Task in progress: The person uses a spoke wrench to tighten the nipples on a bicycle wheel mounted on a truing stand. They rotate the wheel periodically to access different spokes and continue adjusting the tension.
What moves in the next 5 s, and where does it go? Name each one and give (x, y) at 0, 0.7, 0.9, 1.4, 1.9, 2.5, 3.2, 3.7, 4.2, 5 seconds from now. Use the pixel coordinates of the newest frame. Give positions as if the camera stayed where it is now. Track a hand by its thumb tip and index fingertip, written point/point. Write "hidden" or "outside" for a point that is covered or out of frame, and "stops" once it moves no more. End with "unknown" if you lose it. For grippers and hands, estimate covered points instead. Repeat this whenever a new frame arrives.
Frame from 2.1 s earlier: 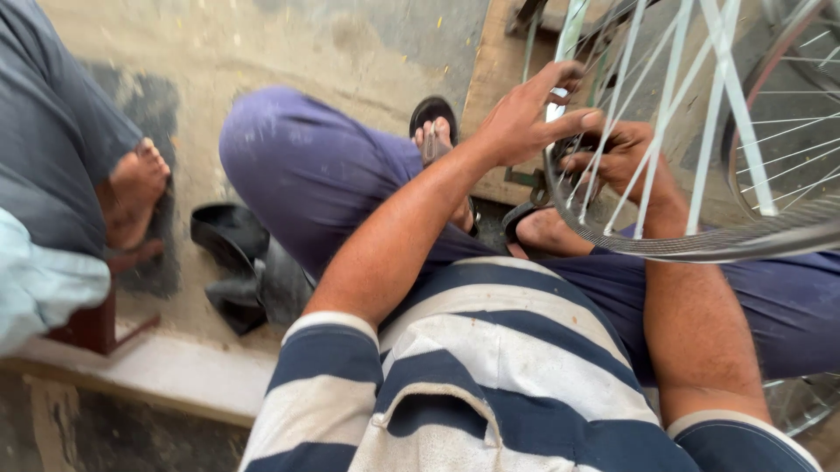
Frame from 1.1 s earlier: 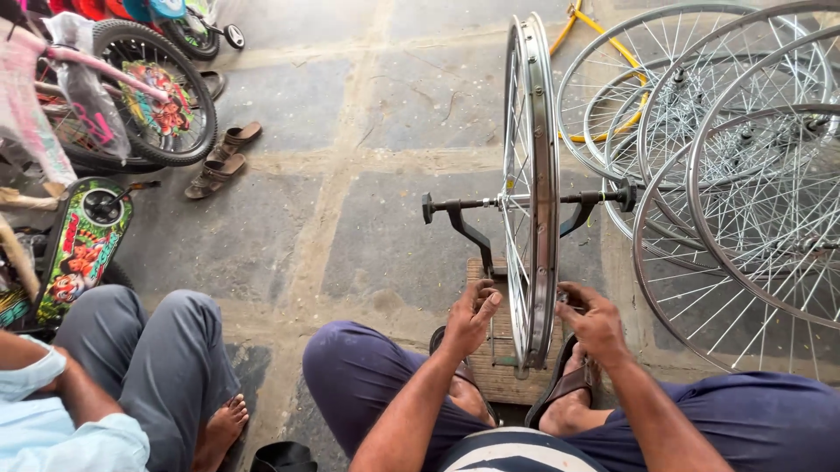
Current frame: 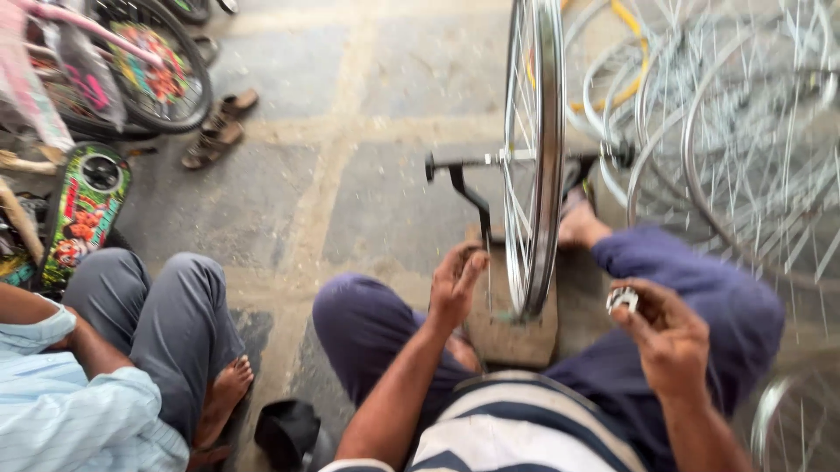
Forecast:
silver spoked bicycle wheel: (533, 157) (519, 150) (518, 150) (551, 223) (567, 256) (571, 263) (570, 264) (570, 266) (567, 262) (577, 259)
small round metal spoke wrench: (622, 300) (582, 284) (576, 287) (572, 295) (569, 303) (550, 331) (549, 330) (546, 332) (547, 334) (520, 308)
left hand: (475, 261)/(478, 246) (501, 125)/(513, 90) (504, 150)/(515, 112) (464, 295)/(480, 307) (514, 351)/(500, 326) (516, 358)/(504, 334) (513, 354)/(505, 336) (513, 351)/(505, 337) (514, 355)/(506, 338) (516, 282)/(517, 274)
right hand: (619, 310)/(626, 285) (575, 289)/(580, 274) (570, 291)/(575, 278) (570, 303)/(575, 294) (562, 301)/(565, 296) (545, 326)/(546, 331) (542, 323)/(541, 332) (542, 324)/(541, 331) (541, 325)/(542, 333) (520, 311)/(520, 300)

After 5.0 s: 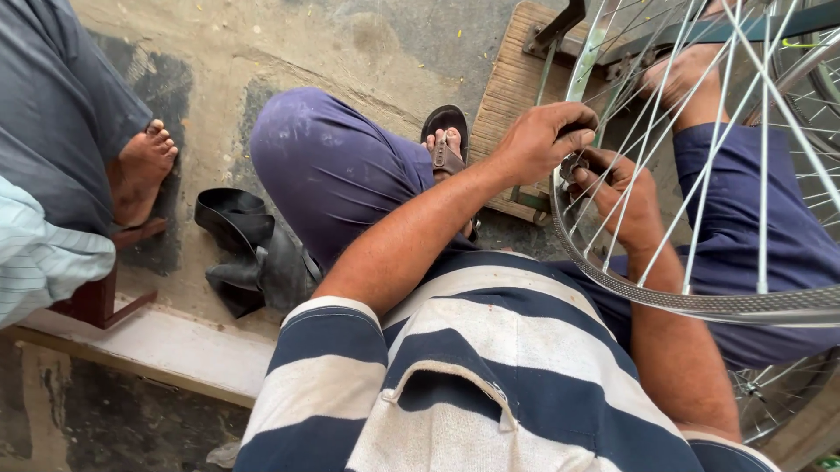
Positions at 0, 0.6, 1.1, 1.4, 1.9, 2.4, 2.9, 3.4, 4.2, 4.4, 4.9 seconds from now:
silver spoked bicycle wheel: (702, 125) (772, 20) outside outside outside outside (719, 139) (710, 146) (720, 145) (718, 146) (726, 148)
small round metal spoke wrench: (574, 165) (574, 173) (570, 167) (570, 168) (581, 159) (616, 153) (658, 147) (651, 147) (640, 143) (624, 149) (576, 150)
left hand: (592, 134)/(594, 117) (587, 139)/(587, 120) (579, 134)/(577, 120) (575, 135)/(573, 122) (643, 100)/(633, 76) (636, 312)/(695, 223) (576, 272)/(568, 223) (573, 251)/(577, 230) (585, 260)/(584, 238) (587, 256)/(587, 234) (592, 268)/(599, 239)
right hand: (574, 172)/(577, 153) (559, 189)/(572, 155) (558, 185)/(564, 155) (545, 190)/(564, 161) (565, 173)/(576, 144) (626, 160)/(651, 130) (632, 152)/(656, 133) (635, 152)/(653, 135) (620, 155)/(642, 138) (605, 161)/(626, 137) (563, 169)/(577, 132)

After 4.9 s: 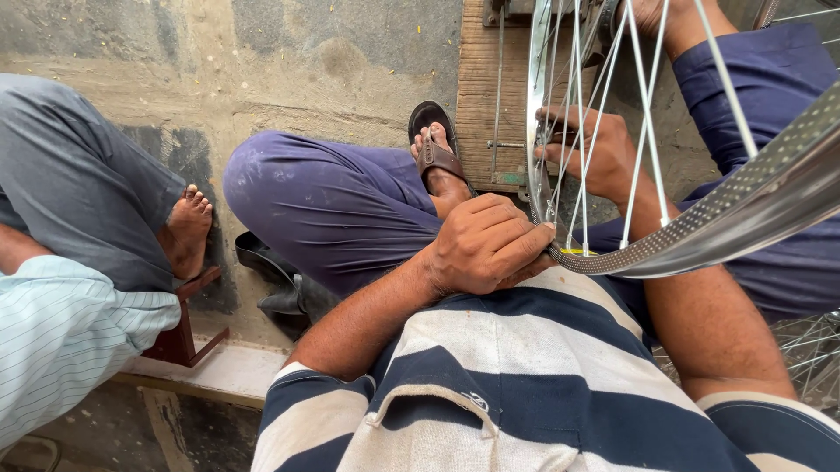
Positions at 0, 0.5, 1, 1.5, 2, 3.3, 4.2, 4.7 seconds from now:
small round metal spoke wrench: (545, 131) (542, 131) (540, 127) (599, 90) (601, 86) (596, 87) (544, 126) (544, 126)
left hand: (556, 260)/(552, 229) (560, 265)/(553, 232) (557, 261)/(552, 229) (595, 283)/(574, 251) (536, 221)/(527, 207) (541, 238)/(538, 214) (545, 245)/(540, 222) (546, 247)/(541, 223)
right hand: (534, 153)/(543, 111) (523, 151)/(536, 110) (533, 148)/(537, 110) (582, 104)/(602, 74) (589, 100)/(608, 68) (581, 103)/(599, 74) (532, 151)/(545, 117) (535, 144)/(541, 124)

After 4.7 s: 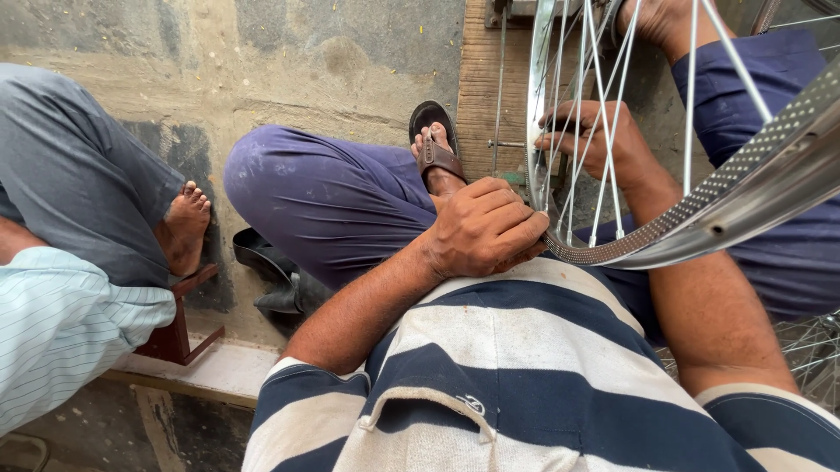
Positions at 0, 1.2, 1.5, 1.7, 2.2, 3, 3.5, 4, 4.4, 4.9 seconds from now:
silver spoked bicycle wheel: (667, 102) (682, 63) (688, 53) (691, 48) (685, 46) (673, 64) (668, 83) (672, 83) (676, 58) outside
small round metal spoke wrench: (549, 125) (545, 147) (549, 147) (547, 142) (543, 136) (591, 101) (586, 94) (591, 82) (592, 95) (593, 97)
left hand: (550, 245)/(545, 221) (543, 245)/(538, 222) (544, 245)/(538, 224) (544, 248)/(539, 224) (546, 250)/(540, 226) (548, 232)/(541, 229) (536, 223)/(528, 201) (537, 225)/(527, 203) (536, 226)/(527, 209) (537, 227)/(527, 216)
right hand: (539, 142)/(546, 122) (546, 146)/(551, 132) (526, 164)/(562, 135) (530, 151)/(559, 141) (550, 146)/(549, 123) (587, 109)/(592, 91) (591, 98)/(596, 77) (591, 99)/(597, 80) (587, 99)/(592, 78) (596, 100)/(603, 81)

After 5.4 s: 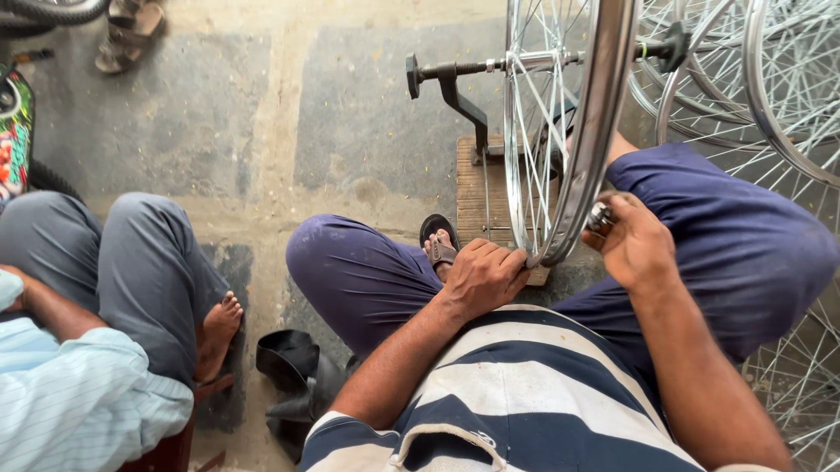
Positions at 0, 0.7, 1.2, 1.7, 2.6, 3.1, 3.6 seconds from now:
silver spoked bicycle wheel: (571, 85) (567, 60) (557, 61) (569, 76) (596, 193) (597, 199) (597, 200)
small round metal spoke wrench: (600, 218) (665, 107) hidden hidden hidden hidden hidden
left hand: (528, 271)/(518, 261) (519, 272)/(517, 263) (522, 129)/(507, 98) (542, 122)/(580, 95) (479, 219)/(473, 215) (476, 233)/(474, 228) (478, 227)/(471, 225)
right hand: (619, 203)/(606, 201) (630, 102)/(620, 99) (583, 68)/(564, 79) (574, 83)/(565, 91) (579, 145)/(581, 144) (578, 151)/(580, 150) (578, 162)/(579, 160)

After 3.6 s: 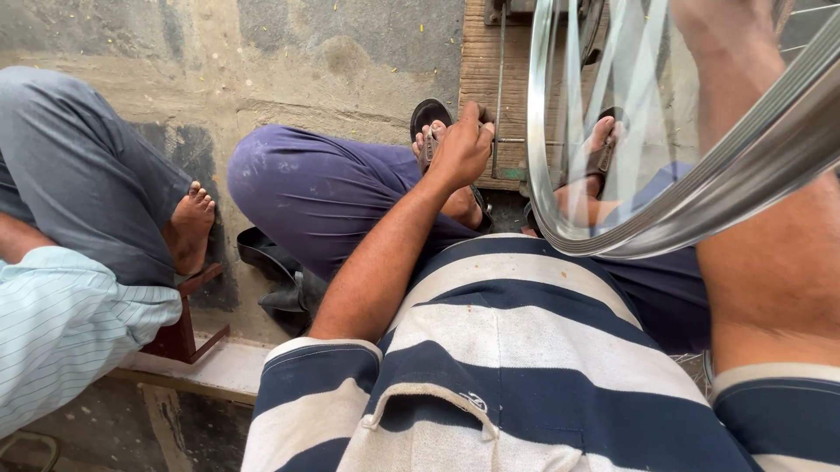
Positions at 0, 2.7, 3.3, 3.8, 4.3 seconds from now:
left hand: (491, 123)/(483, 117) (483, 92)/(481, 92) (486, 92)/(487, 90) (486, 94)/(488, 93) (510, 193)/(509, 161)

